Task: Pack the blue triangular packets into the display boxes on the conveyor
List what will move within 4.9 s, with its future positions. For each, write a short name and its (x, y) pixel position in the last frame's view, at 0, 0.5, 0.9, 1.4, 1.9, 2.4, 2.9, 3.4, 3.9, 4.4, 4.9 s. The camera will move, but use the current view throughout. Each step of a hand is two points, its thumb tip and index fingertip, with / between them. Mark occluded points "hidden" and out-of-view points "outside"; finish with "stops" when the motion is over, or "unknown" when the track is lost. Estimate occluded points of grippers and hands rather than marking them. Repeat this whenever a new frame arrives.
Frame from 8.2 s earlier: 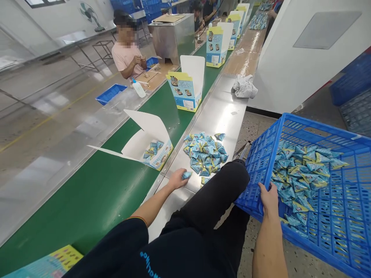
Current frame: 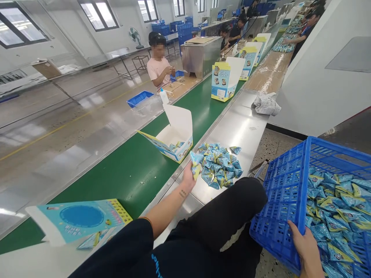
blue plastic crate of packets: (322, 212) (325, 212) (328, 216) (347, 228) (333, 215) (345, 219) (347, 223) (350, 226) (343, 222) (343, 224) (347, 225)
handful of blue triangular packets: hidden hidden hidden (203, 177) (191, 193) (200, 190) (200, 189) (198, 187) (198, 195) (200, 197) (197, 190)

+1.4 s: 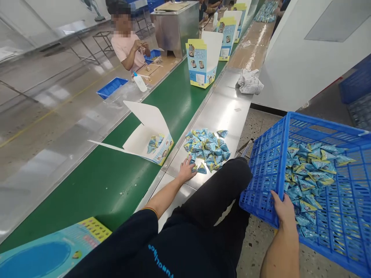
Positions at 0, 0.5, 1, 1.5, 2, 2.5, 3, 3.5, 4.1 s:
blue plastic crate of packets: (316, 189) (306, 180) (315, 182) (316, 185) (318, 187) (313, 185) stops
handful of blue triangular packets: (192, 164) (183, 182) (189, 179) (190, 177) (187, 175) (189, 182) (191, 184) (188, 179) (190, 180)
left hand: (196, 173)/(195, 167) (182, 188)/(185, 183) (189, 178)/(189, 174) (190, 177)/(191, 175) (190, 181)/(191, 179) (188, 183)/(189, 180) (189, 183)/(191, 181) (187, 180)/(188, 179) (190, 184)/(192, 181)

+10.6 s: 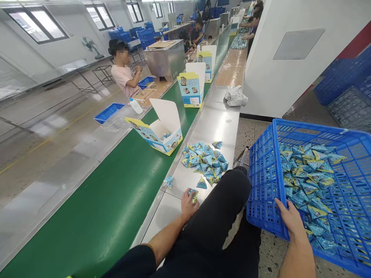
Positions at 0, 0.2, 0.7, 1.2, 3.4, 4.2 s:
handful of blue triangular packets: (194, 195) (194, 195) (193, 195) (193, 195) (154, 159) hidden

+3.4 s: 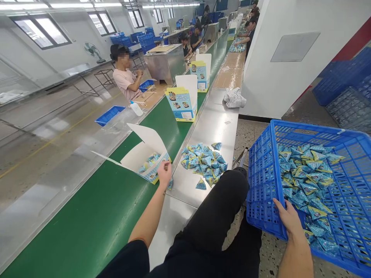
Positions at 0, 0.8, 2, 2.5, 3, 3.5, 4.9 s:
blue triangular packet: (170, 185) hidden hidden (185, 188) (185, 185) (182, 185) (181, 182)

